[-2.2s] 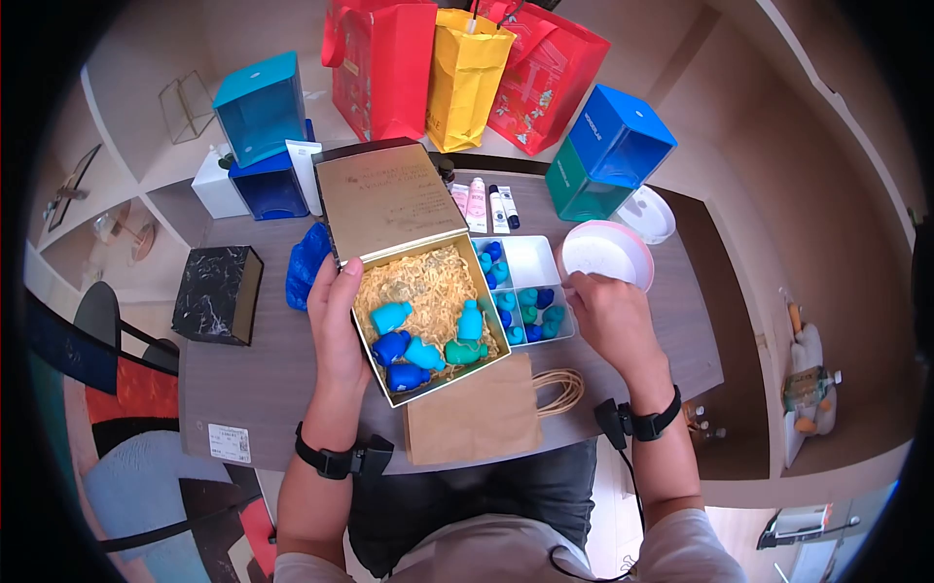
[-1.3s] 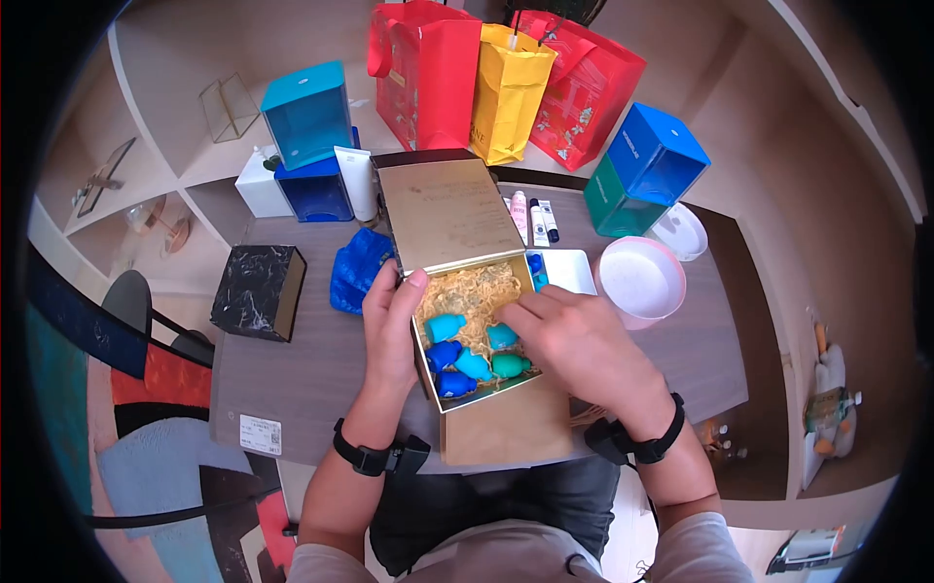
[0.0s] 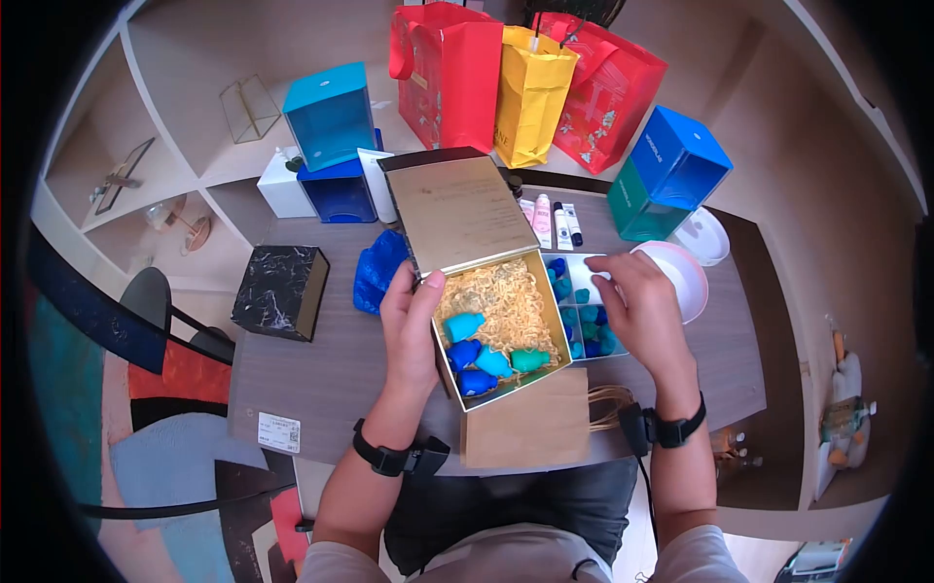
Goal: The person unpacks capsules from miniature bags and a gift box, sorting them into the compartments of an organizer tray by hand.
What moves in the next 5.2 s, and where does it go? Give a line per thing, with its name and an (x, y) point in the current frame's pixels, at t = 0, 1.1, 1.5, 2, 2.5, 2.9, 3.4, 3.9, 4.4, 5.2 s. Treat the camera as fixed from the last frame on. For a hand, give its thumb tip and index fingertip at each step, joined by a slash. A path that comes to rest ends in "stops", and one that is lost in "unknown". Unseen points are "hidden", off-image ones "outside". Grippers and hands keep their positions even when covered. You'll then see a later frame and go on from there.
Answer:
teal capsule: (464, 325) (581, 281) hidden hidden hidden hidden hidden hidden hidden hidden
teal capsule: (493, 361) (497, 363) (497, 363) (497, 363) (498, 362) (518, 341) hidden hidden hidden hidden
dark blue capsule: (464, 353) (464, 355) (469, 366) (611, 267) (607, 284) (604, 295) stops
green capsule: (530, 359) (530, 360) (530, 360) (530, 360) (529, 361) (540, 355) (529, 361) (518, 364) (539, 353) (622, 408)
right hand: (605, 284)/(597, 267) (591, 286)/(580, 263) (490, 373)/(482, 356) (613, 278)/(613, 256) (551, 344)/(550, 321) (527, 362)/(519, 317) (597, 287)/(598, 279) (541, 370)/(527, 343) (552, 364)/(537, 324) (635, 392)/(649, 390)

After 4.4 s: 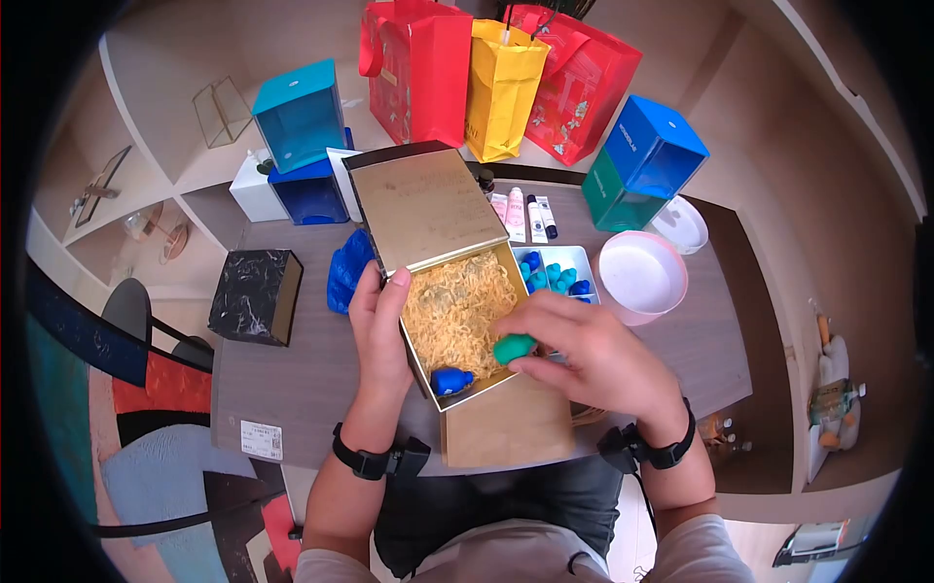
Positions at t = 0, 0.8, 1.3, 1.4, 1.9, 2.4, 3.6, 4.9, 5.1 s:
black marble gift box with gold interior: (460, 313) (457, 307) (442, 301) (442, 302) (450, 305) (455, 307) (451, 301) (459, 312) (460, 308)
dark blue capsule: (451, 380) (447, 374) (435, 370) (431, 371) (439, 374) (444, 377) (456, 366) (567, 242) (566, 245)
green capsule: (514, 348) (603, 401) (622, 333) (618, 336) (615, 315) (611, 292) (572, 262) stops
left hand: (398, 267)/(412, 258) (389, 267)/(399, 256) (372, 263)/(395, 252) (373, 264)/(395, 251) (371, 263)/(396, 248) (383, 275)/(392, 243) (388, 272)/(396, 243) (388, 268)/(400, 254) (389, 268)/(398, 254)
right hand: (527, 359)/(510, 319) (616, 384)/(630, 381) (645, 350)/(653, 335) (630, 353)/(633, 334) (632, 355)/(640, 344) (607, 303)/(611, 278) (469, 389)/(452, 345) (577, 249)/(577, 235) (574, 247)/(564, 232)

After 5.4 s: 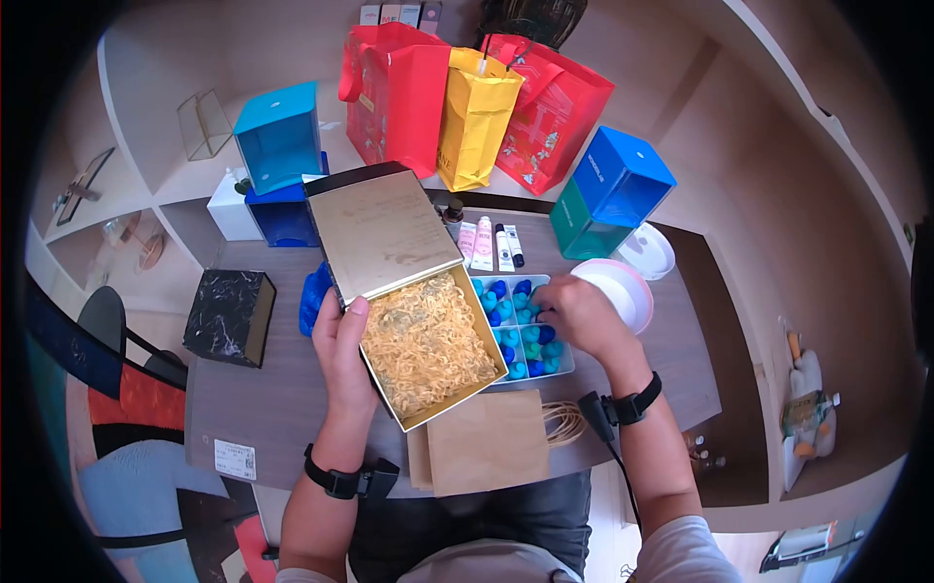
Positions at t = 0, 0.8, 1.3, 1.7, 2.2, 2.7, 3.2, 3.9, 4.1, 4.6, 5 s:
black marble gift box with gold interior: (423, 335) (452, 363) (486, 437) (383, 393) (209, 294) stops
left hand: (356, 300)/(363, 271) (351, 304)/(405, 281) (408, 461)/(449, 423) (329, 437)/(301, 387) (167, 305)/(170, 298) (154, 314)/(156, 296) (162, 368)/(162, 352) (410, 396)/(409, 374) (408, 395)/(406, 373) (402, 388)/(403, 366) (341, 310)/(353, 319)
right hand: (554, 312)/(541, 303) (584, 461)/(526, 371) (563, 472)/(545, 415) (489, 518)/(483, 463) (531, 470)/(534, 446) (827, 542)/(816, 540) (793, 575)/(781, 582) (774, 577)/outside (854, 454)/(843, 500) (776, 410)/(757, 424) (660, 324)/(655, 345)

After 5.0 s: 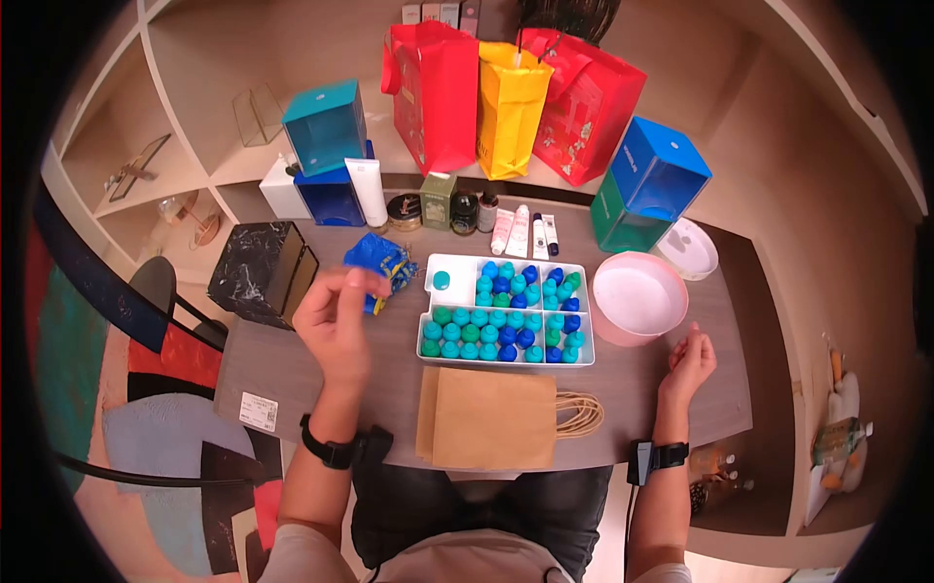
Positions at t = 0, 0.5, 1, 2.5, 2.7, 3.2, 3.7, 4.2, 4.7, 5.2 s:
left hand: (359, 272)/(370, 283) (581, 403)/(569, 356) (475, 331)/(458, 300) (547, 323)/(532, 301) (627, 307)/(610, 284) (570, 278)/(554, 260) (498, 290)/(482, 272) (403, 276)/(388, 263) (458, 323)/(441, 311) (535, 293)/(517, 279)
right hand: (692, 323)/(685, 346) (702, 326)/(681, 336) (700, 325)/(685, 327) (695, 326)/(680, 329) stops

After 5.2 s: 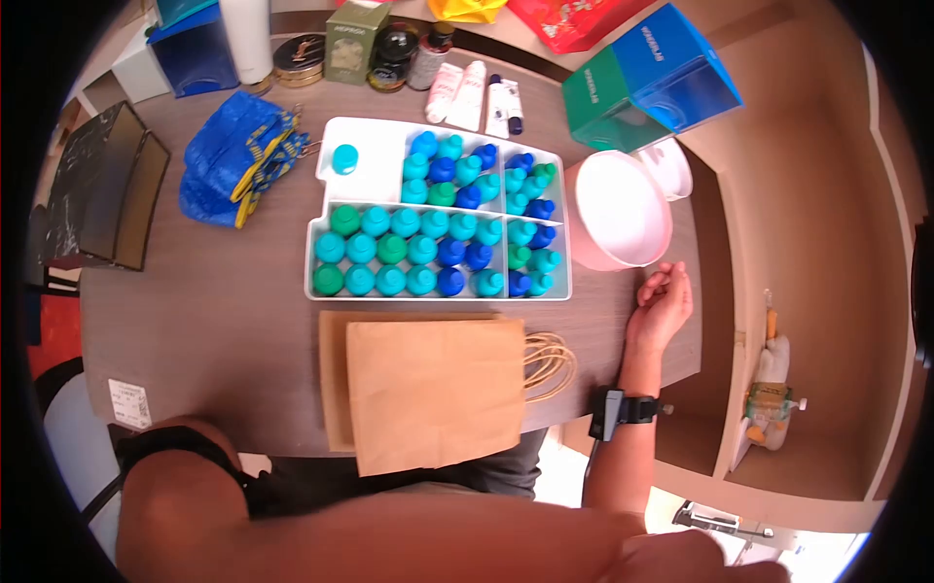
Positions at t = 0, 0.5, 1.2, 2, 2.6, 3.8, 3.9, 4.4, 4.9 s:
left hand: (690, 277)/(623, 211) (825, 303)/(787, 238) (749, 324)/(680, 251) (247, 392)/(206, 356) (320, 441)/(262, 401) (760, 425)/(689, 385) (714, 441)/(632, 396) (357, 484)/(277, 439) (207, 528)/(169, 502)

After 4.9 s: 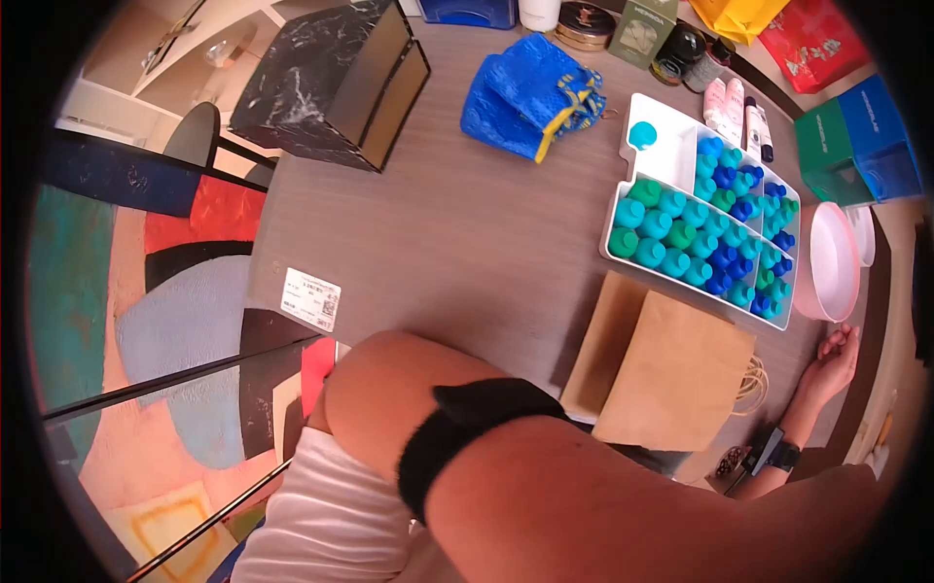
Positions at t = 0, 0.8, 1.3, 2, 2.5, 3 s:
left hand: (684, 473)/(588, 450) (858, 482)/(833, 460) unknown

